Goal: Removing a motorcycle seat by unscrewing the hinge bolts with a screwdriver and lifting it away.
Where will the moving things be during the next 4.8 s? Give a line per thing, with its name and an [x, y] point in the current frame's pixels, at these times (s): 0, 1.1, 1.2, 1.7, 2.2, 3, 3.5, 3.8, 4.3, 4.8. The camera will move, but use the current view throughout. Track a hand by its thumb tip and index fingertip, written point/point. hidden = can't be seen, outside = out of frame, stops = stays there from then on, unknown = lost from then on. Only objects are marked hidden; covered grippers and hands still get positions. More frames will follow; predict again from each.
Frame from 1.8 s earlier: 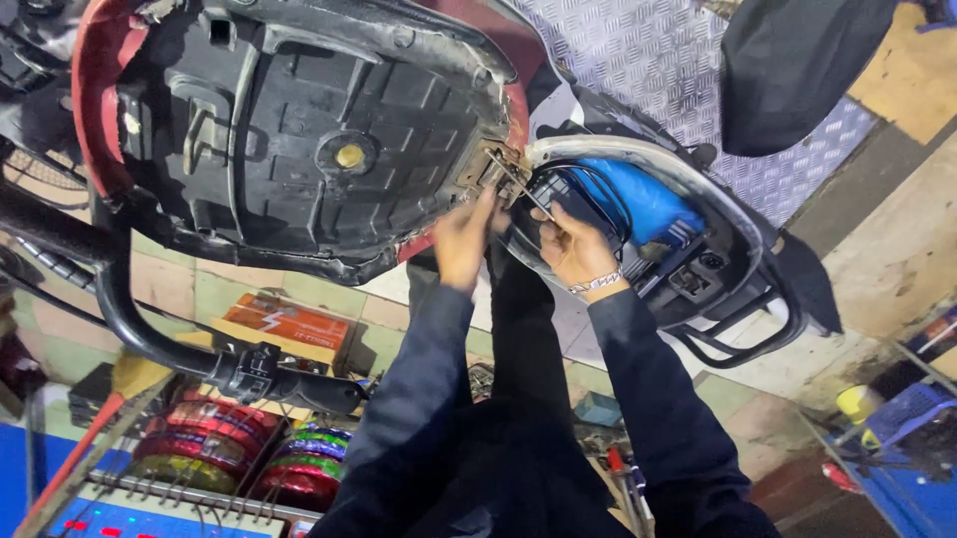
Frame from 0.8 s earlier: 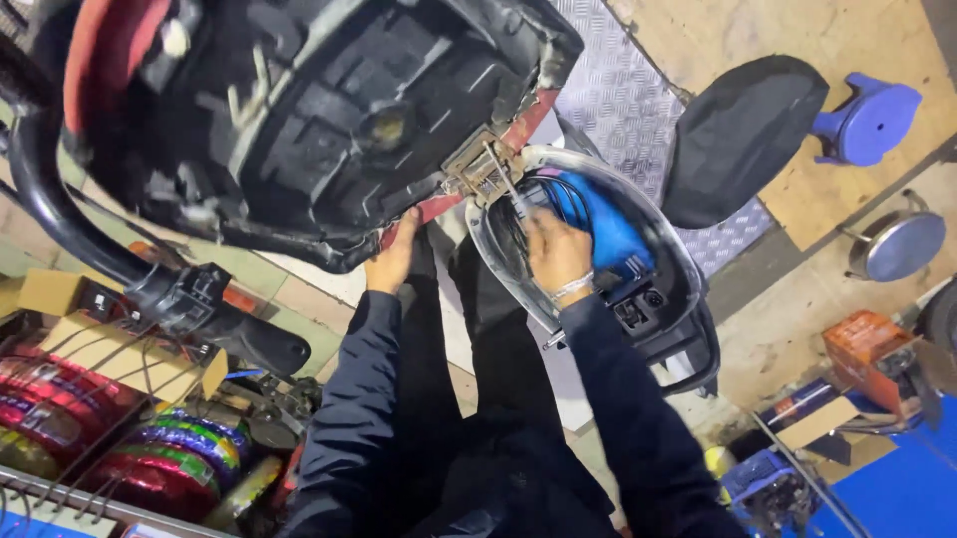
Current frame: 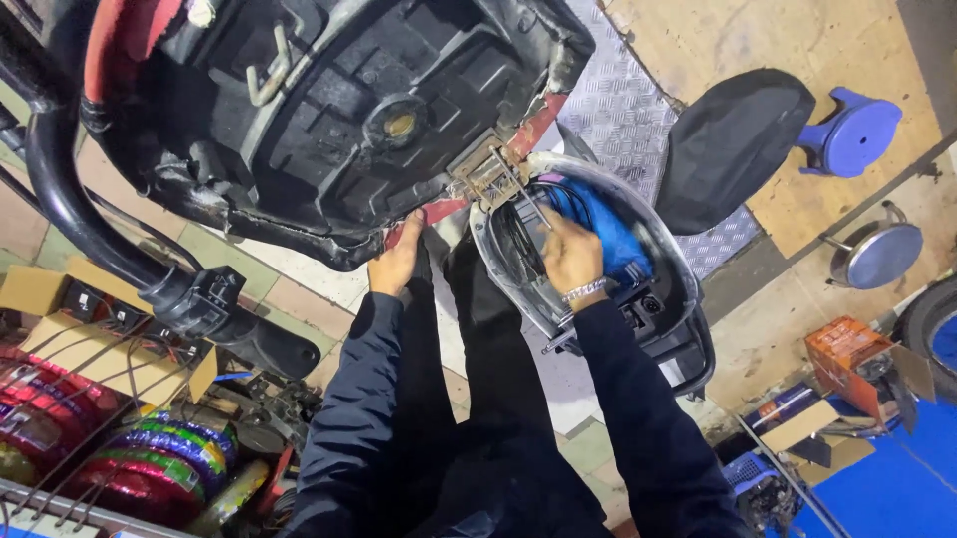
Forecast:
red-trimmed motorcycle seat: [341, 108] [355, 75] [359, 75] [373, 75] [377, 74] [359, 53] [364, 49] [345, 45] stops
L-shaped metal wrench: [523, 188] [532, 171] [537, 170] [545, 176] [536, 210] outside [580, 5] [576, 187] [530, 214] [527, 214]
black motorcycle handlebar: [45, 120] [45, 120] [45, 120] [45, 120] [45, 120] [4, 28] outside outside outside outside
left hand: [416, 231]/[398, 216] [414, 226]/[399, 215] [415, 227]/[397, 218] [417, 223]/[390, 222] [414, 228]/[397, 227] [175, 371]/[173, 389] outside outside/[72, 326] [490, 198]/[497, 210] [514, 169]/[523, 185]
right hand: [554, 231]/[536, 209] [564, 181]/[505, 196] [577, 176]/[512, 194] [560, 168]/[559, 184] [561, 190]/[556, 193] outside outside/[567, 35] [585, 182]/[572, 193] [573, 229]/[554, 228] [558, 218]/[522, 217]

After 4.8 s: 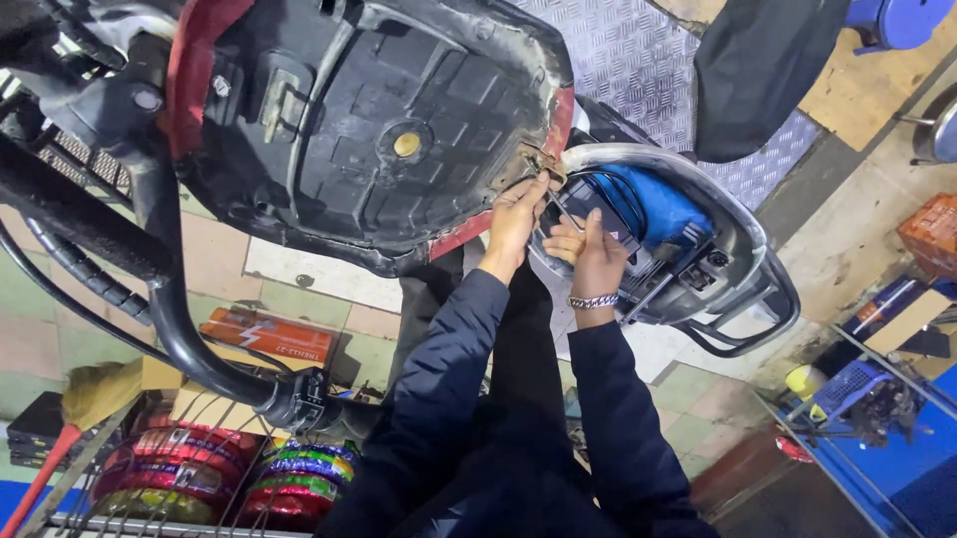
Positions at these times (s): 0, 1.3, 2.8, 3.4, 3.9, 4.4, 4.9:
right hand: [599, 211]/[564, 217] [570, 216]/[557, 217] [564, 229]/[561, 220] [572, 223]/[577, 196] [567, 222]/[564, 196] [589, 233]/[571, 208] [572, 219]/[569, 202]

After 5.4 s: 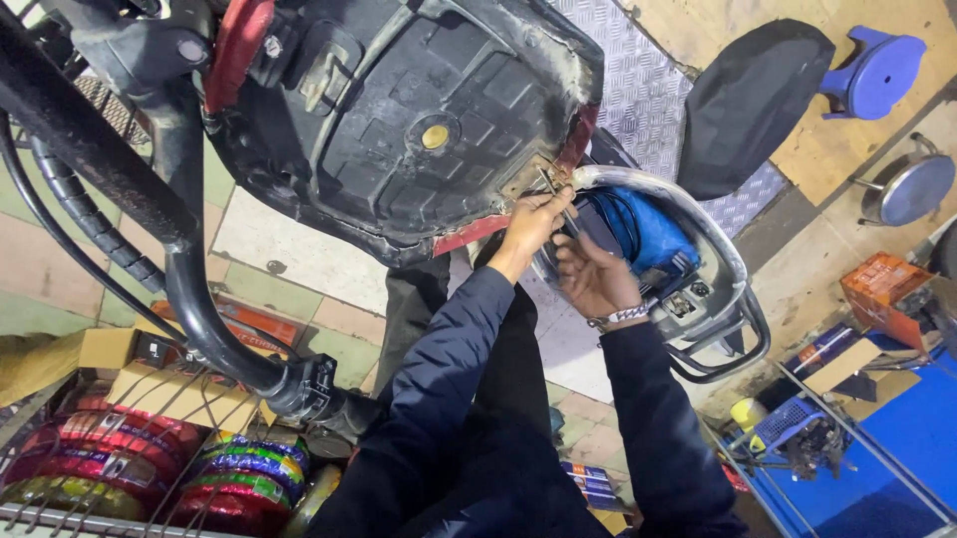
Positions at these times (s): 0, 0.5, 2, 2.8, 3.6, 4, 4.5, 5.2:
red-trimmed motorcycle seat: [401, 120] [401, 120] [401, 120] [401, 120] [401, 120] [401, 120] [401, 120] [378, 159]
L-shaped metal wrench: [568, 214] [572, 224] [568, 225] [567, 221] [558, 199] [565, 191] [628, 238] [628, 250]
left hand: [574, 186]/[574, 206] [564, 180]/[570, 204] [557, 174]/[564, 194] [553, 168]/[554, 194] [531, 178]/[534, 162] [530, 167]/[532, 167] [483, 283]/[491, 276] [459, 254]/[455, 244]
right hand: [579, 235]/[554, 236] [592, 245]/[586, 213] [600, 242]/[593, 216] [588, 250]/[573, 235] [570, 215]/[568, 201] [584, 207]/[573, 195] [695, 220]/[650, 231] [673, 251]/[641, 253]

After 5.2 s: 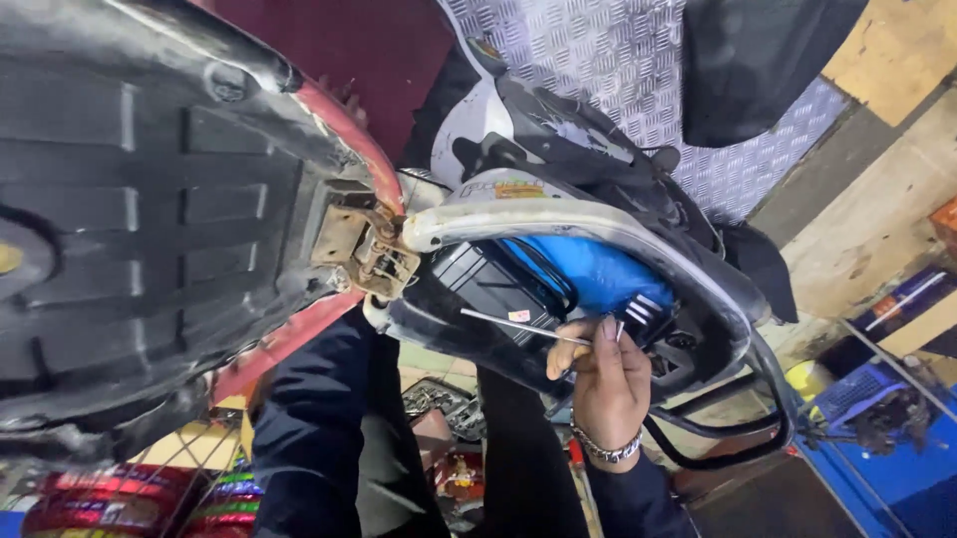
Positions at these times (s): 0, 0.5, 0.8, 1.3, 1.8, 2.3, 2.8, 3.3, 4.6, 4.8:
red-trimmed motorcycle seat: [127, 239] outside outside outside outside [491, 451] outside outside [659, 377] [658, 384]
L-shaped metal wrench: [538, 329] [563, 232] [491, 137] hidden hidden hidden hidden hidden hidden hidden
black and grey seat cover: [763, 272] [763, 272] [763, 272] [763, 272] [763, 272] [763, 272] [763, 272] [763, 272] [749, 287] [755, 301]
left hand: [353, 308]/[350, 292] [230, 366]/[253, 358] [237, 308]/[198, 306] [52, 110]/[37, 133] [284, 215]/[314, 239] [368, 537]/[349, 465] outside outside [768, 310]/[783, 291] [772, 313]/[775, 308]
right hand: [610, 329]/[562, 331] [589, 311]/[580, 266] [507, 160]/[503, 119] [539, 1]/outside [516, 106]/[493, 97] outside/[728, 487] outside outside [732, 446]/[715, 439] [715, 440]/[708, 437]

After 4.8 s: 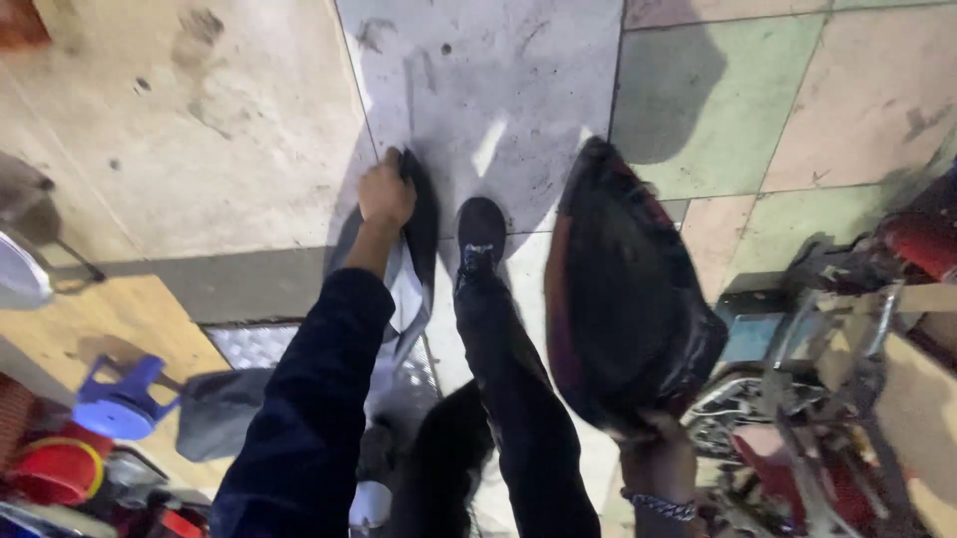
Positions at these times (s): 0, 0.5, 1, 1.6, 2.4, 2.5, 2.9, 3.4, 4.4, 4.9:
red-trimmed motorcycle seat: [628, 299] [667, 390] [616, 406] [595, 352] outside outside [297, 478] [302, 484] stops
black and grey seat cover: [404, 262] [605, 195] [805, 53] [750, 66] stops
left hand: [406, 176]/[399, 157] [748, 286]/[799, 221] [659, 214]/[657, 177] [349, 444]/[381, 419] outside outside [279, 513]/[287, 511] outside outside outside
right hand: [638, 419]/[650, 400] [645, 516]/[664, 509] outside/[615, 535] outside/[594, 527] outside outside outside outside outside outside

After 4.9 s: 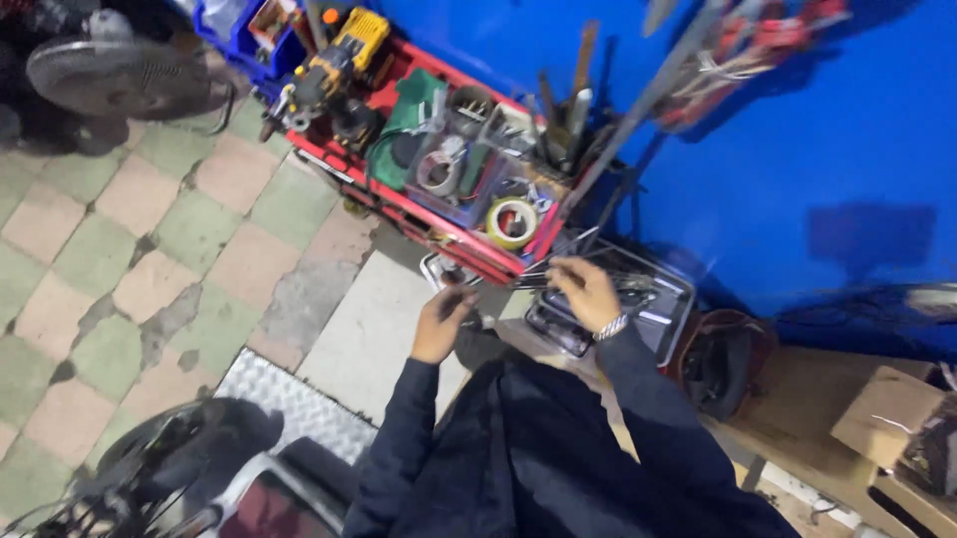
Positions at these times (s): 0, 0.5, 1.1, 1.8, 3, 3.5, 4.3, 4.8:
yellow-handled screwdriver: hidden [286, 92] [286, 92] [286, 92] [174, 45] [326, 286] [345, 258] [366, 286]
left hand: [471, 299]/[471, 293] [345, 231]/[348, 232] [231, 123]/[240, 124] [271, 115]/[281, 118] [168, 42]/[169, 32] [280, 210]/[279, 210] [566, 3]/outside [480, 31]/[495, 47]
right hand: [551, 277]/[549, 266] [423, 219]/[420, 211] [257, 159]/[276, 144] [248, 158]/[279, 151] [201, 81]/[226, 93] [354, 275]/[333, 279] [360, 248]/[324, 251] [398, 277]/[370, 268]

